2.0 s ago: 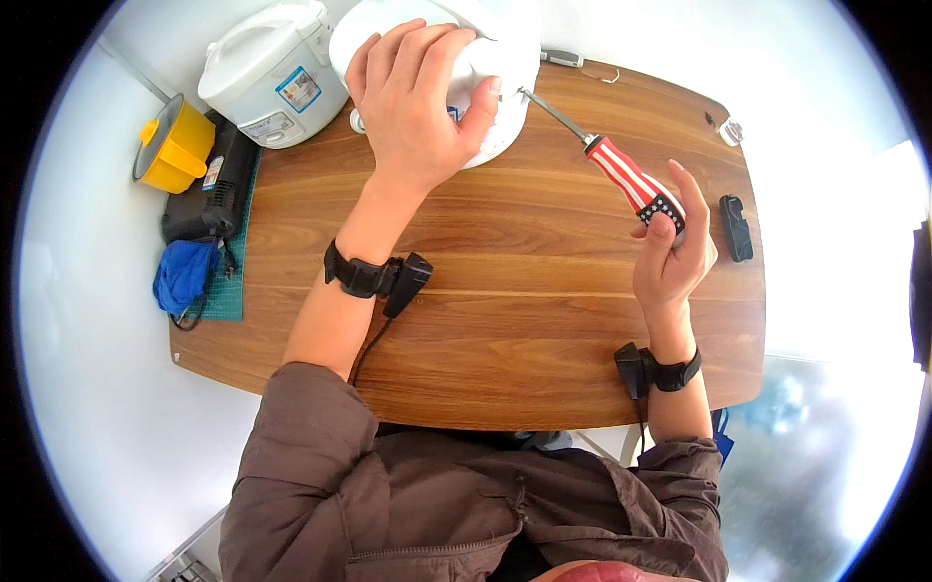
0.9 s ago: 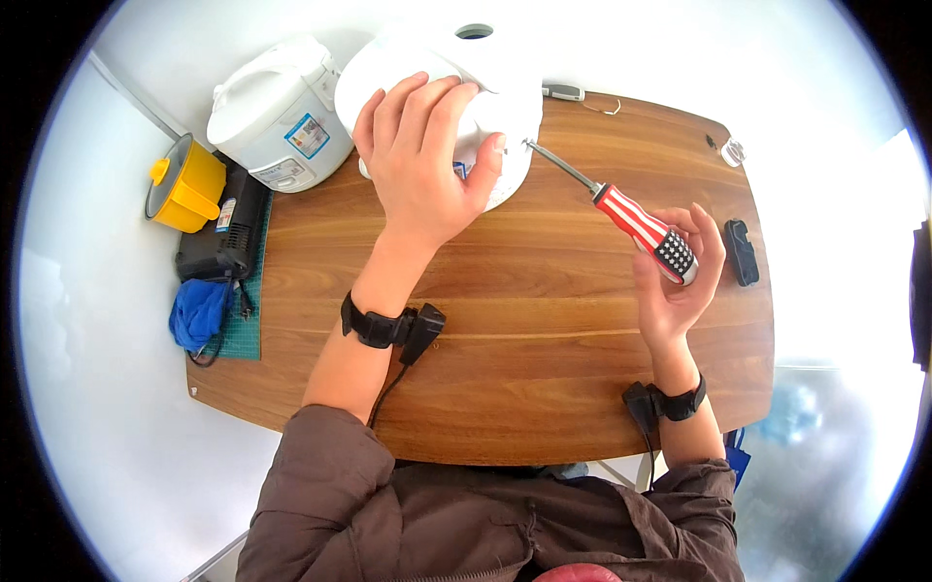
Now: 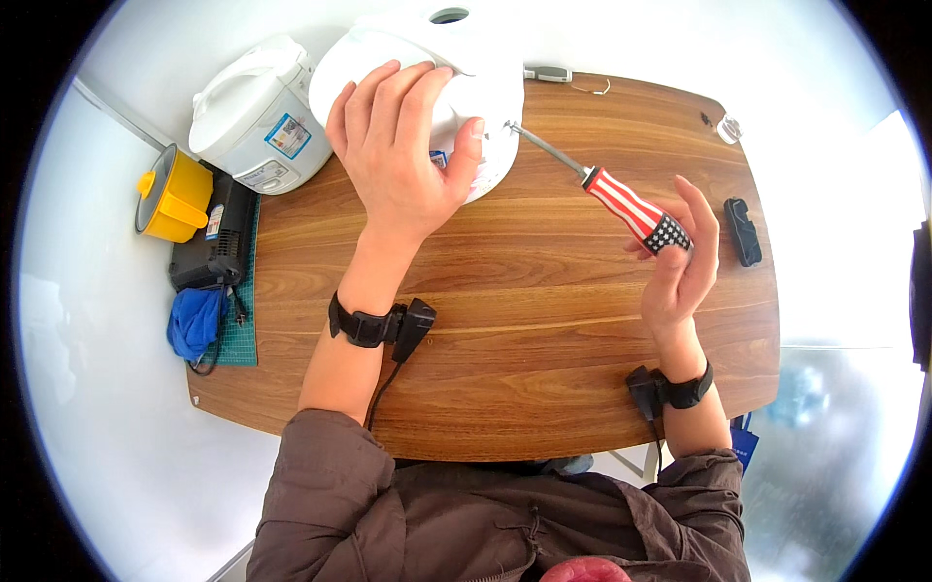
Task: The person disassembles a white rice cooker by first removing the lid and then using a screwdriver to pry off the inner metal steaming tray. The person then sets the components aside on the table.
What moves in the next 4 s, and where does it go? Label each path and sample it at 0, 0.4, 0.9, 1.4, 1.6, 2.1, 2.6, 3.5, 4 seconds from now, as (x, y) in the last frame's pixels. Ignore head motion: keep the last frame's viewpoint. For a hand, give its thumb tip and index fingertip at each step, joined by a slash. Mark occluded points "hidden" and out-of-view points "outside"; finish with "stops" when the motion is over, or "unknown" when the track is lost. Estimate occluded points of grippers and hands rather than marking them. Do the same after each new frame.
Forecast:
white rice cooker with floral print: (437, 105) (437, 105) (437, 105) (437, 105) (437, 105) (437, 105) (437, 105) (458, 127) (436, 121)
stars-and-stripes screwdriver: (623, 201) (622, 198) (649, 205) (621, 186) (621, 183) (613, 183) (610, 184) (576, 208) (579, 209)
small metal screw: (510, 125) (505, 125) hidden hidden hidden hidden (360, 218) hidden hidden
left hand: (479, 118)/(452, 76) (488, 136)/(494, 106) (498, 129)/(503, 130) (529, 140)/(527, 135) (531, 242)/(532, 241) (376, 227)/(376, 221) (341, 200)/(333, 189) (468, 169)/(445, 72) (468, 137)/(452, 80)
right hand: (643, 232)/(675, 181) (638, 233)/(672, 191) (664, 239)/(693, 208) (642, 203)/(643, 185) (642, 200)/(643, 184) (641, 200)/(640, 183) (633, 197)/(631, 182) (594, 221)/(598, 201) (619, 201)/(628, 175)

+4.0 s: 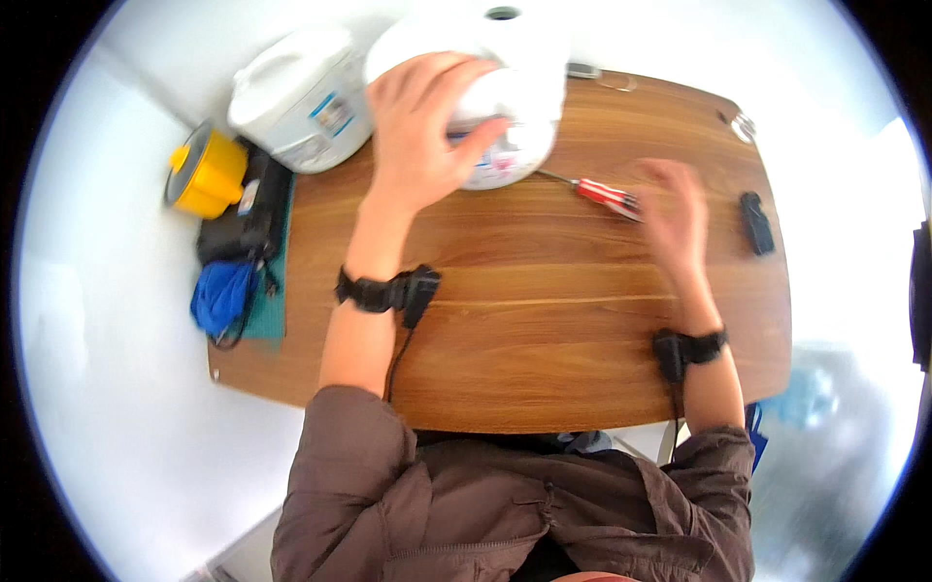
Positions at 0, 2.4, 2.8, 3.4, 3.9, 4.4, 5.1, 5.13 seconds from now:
white rice cooker with floral print: (481, 105) (507, 150) (472, 120) (476, 101) stops
white rice cooker lid with metal inner plate: (466, 58) hidden (456, 87) (467, 60) stops
left hand: (505, 122)/(493, 70) (498, 106)/(484, 64) (477, 99)/(464, 59) (488, 111)/(484, 68) (497, 111)/(489, 69) stops

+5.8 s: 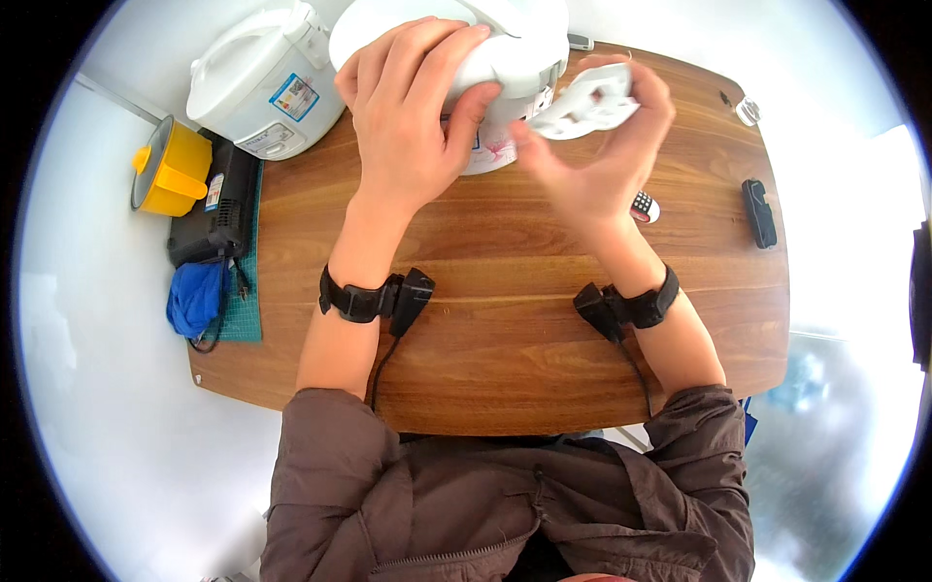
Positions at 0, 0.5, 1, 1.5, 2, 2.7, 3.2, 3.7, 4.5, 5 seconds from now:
white rice cooker with floral print: (473, 80) (448, 89) (448, 89) (448, 89) (448, 89) (462, 79) (470, 86) (466, 80) (472, 97) (483, 119)
white rice cooker lid with metal inner plate: (451, 29) (448, 36) (448, 36) (448, 36) (448, 36) (468, 13) (489, 19) (471, 10) (472, 44) (483, 61)
white plastic hinge cover: (585, 105) (608, 106) (305, 201) (316, 199) hidden hidden (351, 216) stops
left hand: (497, 84)/(486, 34) (589, 171)/(599, 105) (286, 194)/(287, 187) (325, 204)/(322, 187) (349, 108)/(337, 67) (480, 111)/(463, 30) (400, 93)/(435, 38) (493, 6)/outside (434, 28)/outside (494, 9)/outside
right hand: (507, 125)/(616, 58) (509, 146)/(642, 46) (618, 76)/(625, 24) (628, 119)/(623, 71) (621, 147)/(635, 130) (588, 172)/(606, 147) (589, 185)/(603, 155) (587, 177)/(604, 148) (638, 74)/(629, 45) (624, 81)/(614, 40)

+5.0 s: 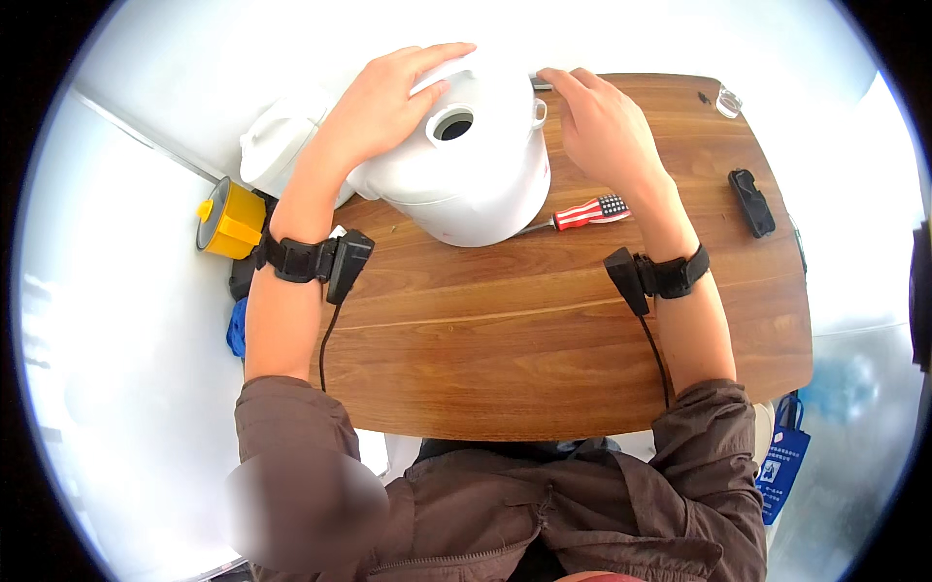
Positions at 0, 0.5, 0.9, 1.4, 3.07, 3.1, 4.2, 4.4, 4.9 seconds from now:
white rice cooker with floral print: (466, 167) (471, 162) (459, 162) (466, 161) (460, 196) (460, 196) (459, 206) stops
white rice cooker lid with metal inner plate: (444, 124) (402, 91) (300, 129) (268, 164) (350, 54) (355, 53) (386, 54) (375, 56) (372, 66)
left hand: (439, 82)/(472, 50) (362, 49)/(351, 13) (295, 106)/(224, 91) (290, 180)/(259, 165) (251, 111)/(290, 71) (253, 108)/(293, 68) (270, 110)/(312, 82) (255, 109)/(296, 79) (254, 115)/(285, 91)
right hand: (567, 109)/(548, 76) (567, 105)/(534, 68) (527, 167)/(505, 143) (499, 181)/(516, 148) (606, 248)/(598, 199) (607, 245)/(599, 199) (645, 227)/(636, 194) (671, 166)/(674, 154) (625, 107)/(621, 94)

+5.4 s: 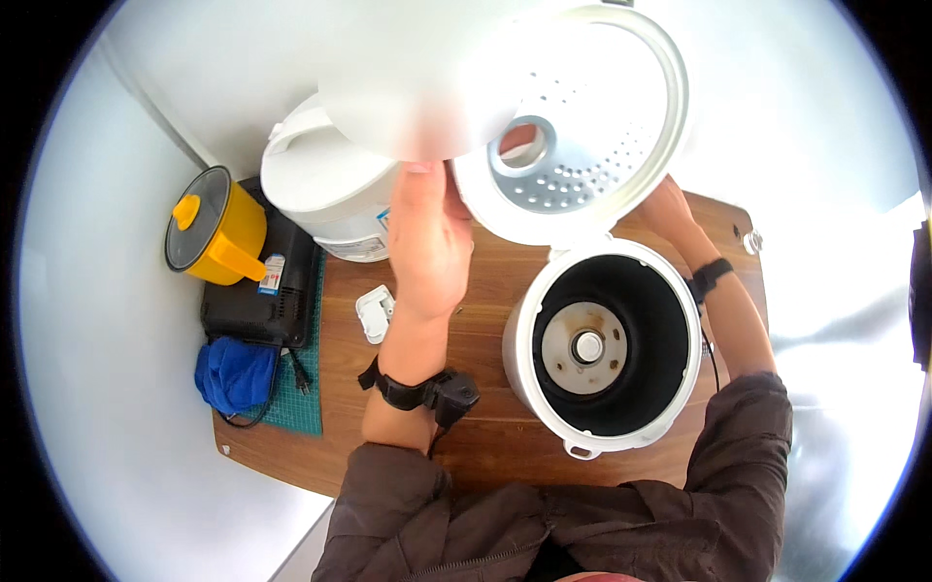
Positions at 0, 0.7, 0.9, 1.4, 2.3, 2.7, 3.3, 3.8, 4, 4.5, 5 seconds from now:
white rice cooker lid with metal inner plate: (571, 119) (569, 123) (579, 128) (613, 150) (607, 139) (605, 140) (616, 145) (615, 146) (634, 156) (622, 150) (614, 145)
grey flathead screwdriver: (671, 184) (848, 196) (854, 181) (882, 303) (899, 260) (876, 248) hidden hidden hidden hidden (893, 408)
left hand: (396, 148)/(458, 99) (472, 146)/(480, 81) (479, 151)/(486, 80) (503, 178)/(514, 88) (467, 167)/(486, 91) (452, 173)/(482, 91) (454, 180)/(489, 89) (458, 188)/(488, 94) (481, 196)/(500, 96) (468, 191)/(491, 96) (456, 184)/(476, 93)
right hand: (626, 192)/(624, 171) (835, 208)/(860, 187) (844, 201)/(862, 187) (865, 313)/(864, 322) (868, 273)/(883, 258) (833, 273)/(855, 260) unknown

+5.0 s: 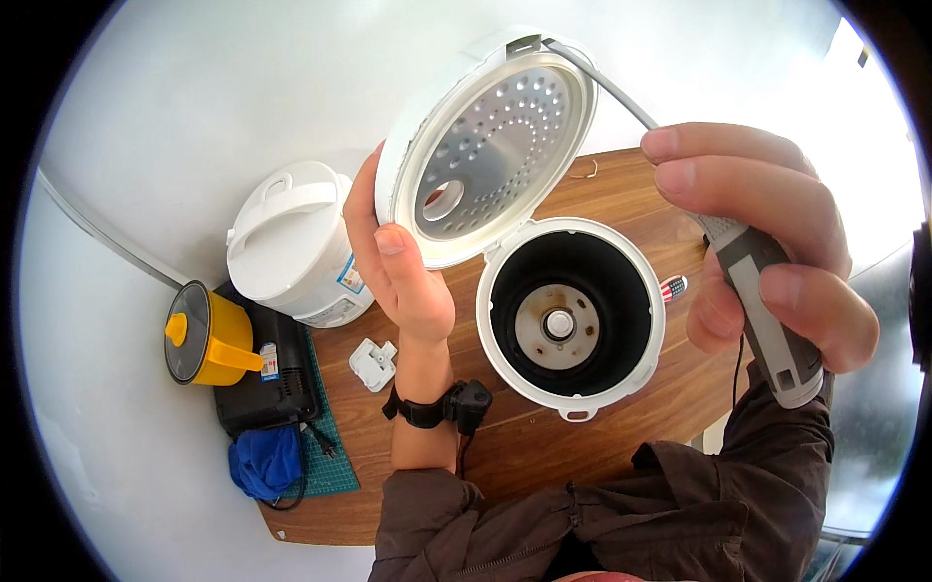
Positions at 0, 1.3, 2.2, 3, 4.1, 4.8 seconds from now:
white rice cooker lid with metal inner plate: (489, 150) (496, 154) (473, 152) (495, 158) (480, 160) (476, 167)
grey flathead screwdriver: (724, 230) (658, 367) (138, 59) (169, 101) (603, 386) (566, 368)
left hand: (374, 231)/(374, 153) (398, 229)/(395, 141) (400, 203)/(394, 134) (409, 215)/(413, 141) (403, 205)/(400, 138) (399, 215)/(395, 142)
right hand: (691, 321)/(777, 277) (621, 452)/(687, 449) (162, 163)/(128, 58) (100, 137)/(192, 86) (570, 473)/(636, 466) (573, 452)/(628, 434)

